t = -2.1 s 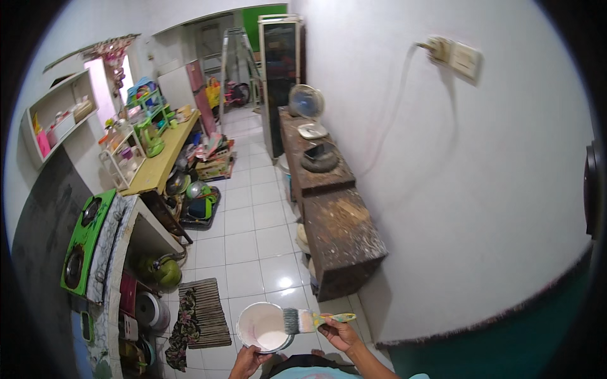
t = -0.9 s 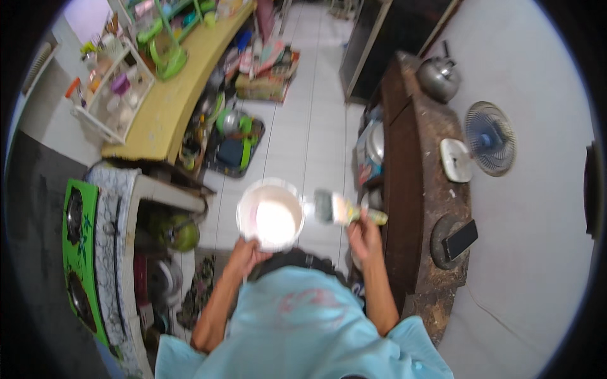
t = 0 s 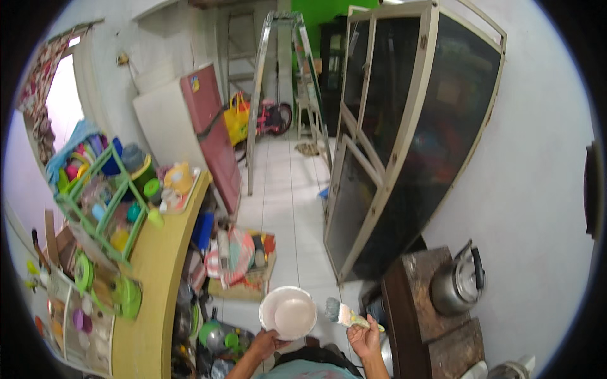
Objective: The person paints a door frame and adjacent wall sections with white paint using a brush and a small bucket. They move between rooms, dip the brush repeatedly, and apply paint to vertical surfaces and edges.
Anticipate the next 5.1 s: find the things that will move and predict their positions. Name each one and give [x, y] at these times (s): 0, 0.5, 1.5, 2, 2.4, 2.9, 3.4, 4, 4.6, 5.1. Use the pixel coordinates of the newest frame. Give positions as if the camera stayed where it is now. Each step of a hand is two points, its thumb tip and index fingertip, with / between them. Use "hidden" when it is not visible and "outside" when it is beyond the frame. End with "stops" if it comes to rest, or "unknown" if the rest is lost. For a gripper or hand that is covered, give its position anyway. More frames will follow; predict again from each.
small white paint bucket: [288, 314] [287, 226] [294, 139] [310, 123] [322, 121] [338, 116] [337, 112] [336, 118] [342, 106] [342, 110]
paintbrush with yellow-green handle: [350, 316] [325, 210] [310, 129] [319, 113] [328, 113] [342, 114] [340, 102] [339, 116] [344, 100] [347, 107]
left hand: [277, 334]/[279, 323] [281, 237]/[281, 233] [289, 141]/[291, 145] [301, 123]/[304, 125] [314, 120]/[317, 124] [333, 112]/[335, 118] [328, 110]/[331, 113] [327, 116]/[331, 118] [335, 105]/[337, 109] [335, 108]/[336, 112]
right hand: [372, 317]/[360, 320] [339, 209]/[331, 212] [315, 129]/[314, 130] [319, 113]/[322, 115] [328, 112]/[330, 115] [340, 113]/[343, 116] [339, 102]/[342, 103] [337, 116]/[340, 116] [343, 100]/[345, 100] [347, 106]/[350, 107]

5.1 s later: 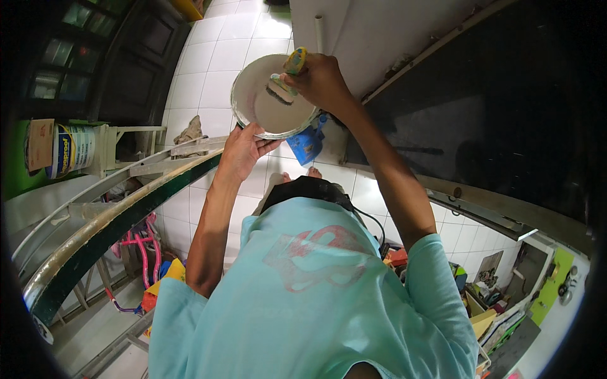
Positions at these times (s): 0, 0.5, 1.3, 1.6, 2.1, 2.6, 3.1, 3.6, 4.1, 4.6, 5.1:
small white paint bucket: [273, 98] [259, 98] [251, 98] [266, 97] [280, 98] [277, 79] [277, 67] [278, 59] [272, 58] [237, 48] [221, 42]
paintbrush with yellow-green handle: [287, 78] [274, 78] [265, 77] [281, 77] [280, 88] [284, 62] [305, 57] [324, 55] outside hidden hidden
blue dustpan with handle: [306, 144] [306, 144] [322, 122] [299, 102] stops
left hand: [261, 122]/[267, 118] [247, 127]/[254, 124] [237, 126]/[244, 122] [250, 122]/[254, 117] [266, 118]/[267, 111] [265, 96]/[264, 93] [264, 87]/[265, 83] [262, 81]/[264, 76] [251, 64]/[257, 61] [233, 45]/[239, 42] [228, 38]/[235, 36]
right hand: [282, 75]/[288, 67] [332, 112]/[339, 97] [348, 114]/[356, 113] [315, 88]/[332, 71] [277, 92]/[277, 82] [289, 71]/[288, 59] [317, 59]/[318, 56] [355, 55]/[348, 57] outside unknown

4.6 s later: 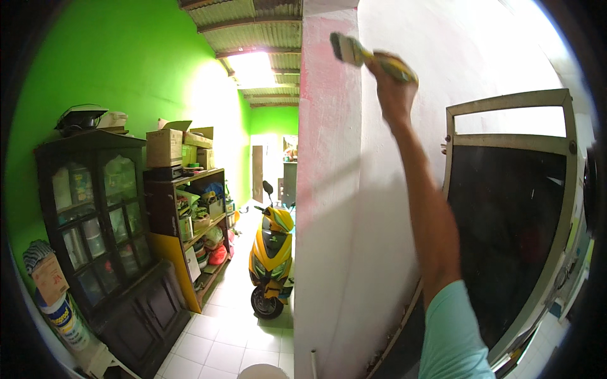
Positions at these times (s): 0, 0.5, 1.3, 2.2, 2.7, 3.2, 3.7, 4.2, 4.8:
small white paint bucket: [263, 372] [251, 367] [255, 365] [253, 368] [253, 370] [257, 372] outside outside outside
paintbrush with yellow-green handle: [366, 57] [360, 5] [362, 6] [347, 6] [334, 25] [315, 69] [322, 31] [306, 241] [315, 367]
left hand: [261, 371]/[262, 368] [258, 366]/[260, 364] [261, 364]/[263, 361] [262, 364]/[263, 361] [262, 367]/[263, 364] [261, 374]/[262, 371] outside outside outside
right hand: [370, 61]/[374, 56] [360, 5]/outside [370, 4]/[369, 2] [351, 4]/[348, 2] [340, 14]/[337, 13] [322, 68]/[313, 63] [328, 19]/[326, 18] [314, 252]/[309, 241] [318, 368]/[318, 365]

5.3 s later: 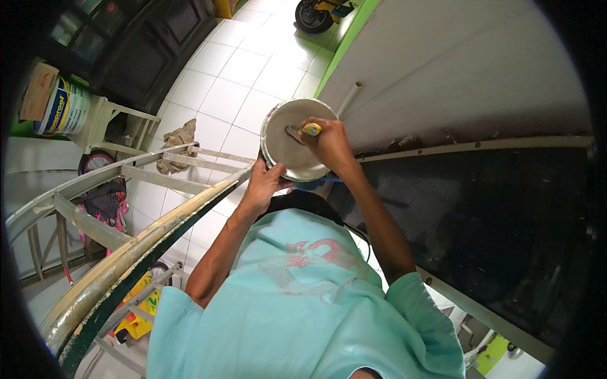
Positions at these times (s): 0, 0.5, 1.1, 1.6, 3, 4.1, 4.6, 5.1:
small white paint bucket: [300, 141] [306, 148] [307, 130] [304, 130] [273, 105] hidden hidden hidden
paintbrush with yellow-green handle: [303, 132] [300, 138] [345, 131] [387, 111] hidden hidden hidden hidden
left hand: [283, 163]/[281, 153] [288, 167]/[287, 154] [292, 148]/[290, 139] [284, 157]/[286, 141] [269, 129]/[267, 118] unknown
right hand: [303, 133]/[305, 128] [297, 141]/[300, 135] [359, 134]/[359, 131] [414, 122]/[405, 113] unknown

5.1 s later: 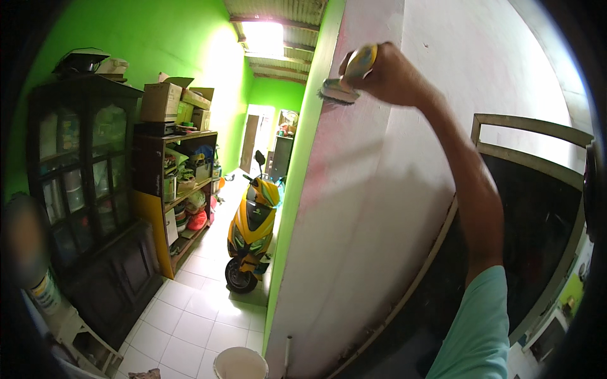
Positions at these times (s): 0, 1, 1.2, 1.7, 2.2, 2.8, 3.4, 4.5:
small white paint bucket: hidden [245, 371] [247, 372] [245, 378] [244, 370] [234, 360] [239, 357] [243, 373]
paintbrush with yellow-green handle: [347, 80] [353, 114] [387, 35] [327, 208] [376, 91] [407, 13] [412, 19] [441, 45]
right hand: [354, 75]/[351, 68] [359, 116]/[354, 107] [393, 29]/[390, 22] [331, 229]/[325, 213] [382, 85]/[379, 79] [409, 12]/[407, 7] [410, 19]/[408, 15] [440, 43]/[440, 45]

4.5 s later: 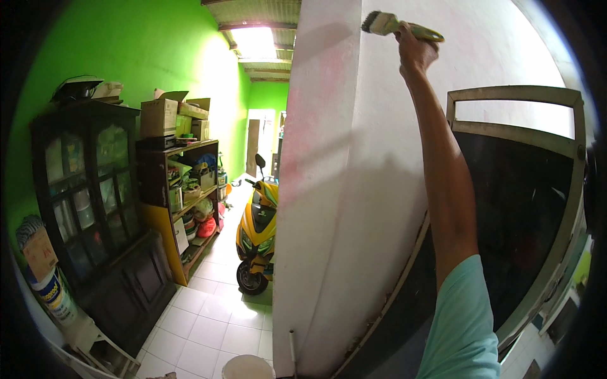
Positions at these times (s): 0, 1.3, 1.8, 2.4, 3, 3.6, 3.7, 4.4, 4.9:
small white paint bucket: [248, 369] [248, 376] [253, 373] [262, 378] [259, 371] [265, 367] [261, 369] [259, 374] [261, 375]
paintbrush with yellow-green handle: [398, 27] [277, 308] [261, 366] [255, 373] [270, 372] [302, 320] [307, 292] [295, 214] [284, 241]
left hand: outside outside outside outside outside outside/[259, 376] outside outside outside
right hand: [397, 25]/[399, 27] [279, 313]/[277, 306] [260, 368]/[261, 364] [255, 375]/[253, 370] [270, 374]/[270, 369] [318, 321]/[318, 316] [318, 293]/[322, 287] [299, 213]/[302, 206] [296, 241]/[280, 234]

